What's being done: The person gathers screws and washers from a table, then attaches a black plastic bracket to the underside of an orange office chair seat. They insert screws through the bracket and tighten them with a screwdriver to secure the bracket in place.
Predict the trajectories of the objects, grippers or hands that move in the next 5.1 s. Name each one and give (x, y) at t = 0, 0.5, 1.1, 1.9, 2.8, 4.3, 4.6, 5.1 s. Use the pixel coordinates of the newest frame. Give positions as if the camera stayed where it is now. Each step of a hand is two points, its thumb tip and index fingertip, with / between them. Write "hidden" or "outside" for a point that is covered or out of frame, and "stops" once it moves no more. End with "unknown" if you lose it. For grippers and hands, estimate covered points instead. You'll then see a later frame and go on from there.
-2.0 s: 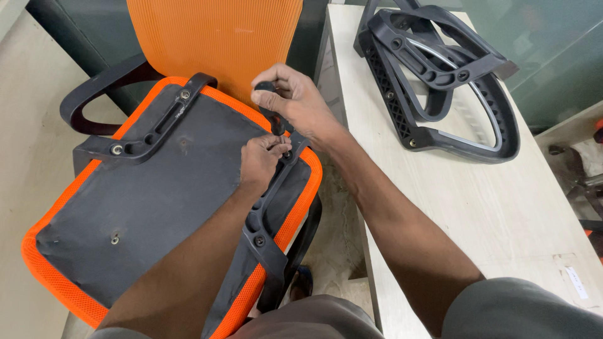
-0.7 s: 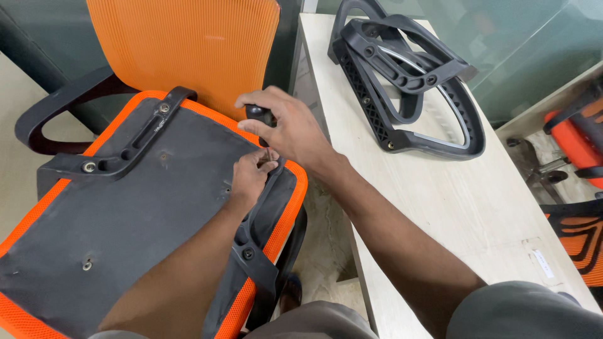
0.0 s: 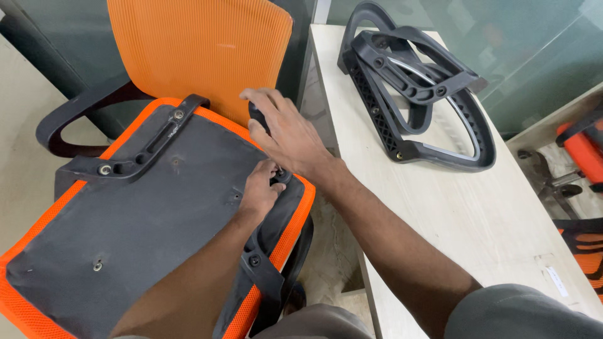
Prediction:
black-handled screwdriver: (260, 122) (256, 131) (270, 131) (272, 132) (274, 132) (276, 133) (273, 135) (277, 127)
right hand: (245, 124)/(243, 94) (246, 123)/(237, 106) (253, 125)/(258, 109) (253, 118)/(256, 99) (261, 129)/(276, 117) (265, 124)/(272, 110) (265, 125)/(259, 103) (265, 121)/(275, 95)

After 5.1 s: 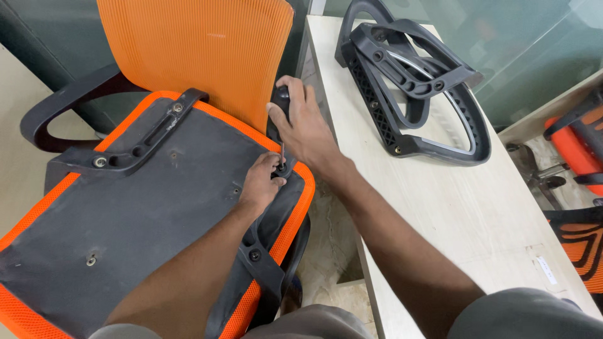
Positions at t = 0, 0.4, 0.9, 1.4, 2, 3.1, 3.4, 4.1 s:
black-handled screwdriver: (281, 115) (279, 119) (271, 122) (285, 116) (265, 116) (261, 111) (271, 115) (285, 109)
right hand: (269, 108)/(279, 82) (271, 116)/(276, 83) (266, 112)/(261, 95) (276, 107)/(278, 87) (255, 105)/(244, 93) (253, 117)/(254, 98) (259, 108)/(259, 87) (277, 106)/(283, 72)

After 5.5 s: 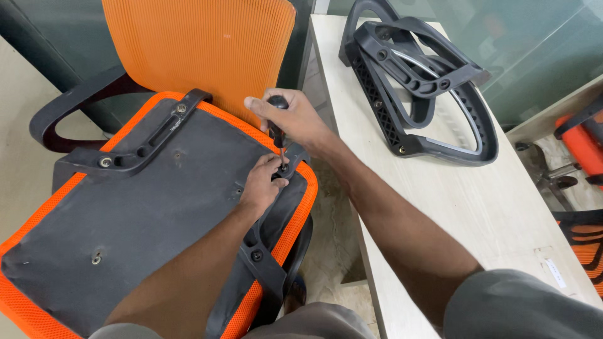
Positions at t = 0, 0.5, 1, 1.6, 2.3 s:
black-handled screwdriver: (278, 126) (276, 125) (264, 144) (259, 144) (257, 138)
right hand: (256, 102)/(263, 115) (264, 88)/(265, 120) (216, 106)/(248, 135) (212, 112)/(238, 144) (212, 105)/(242, 141)

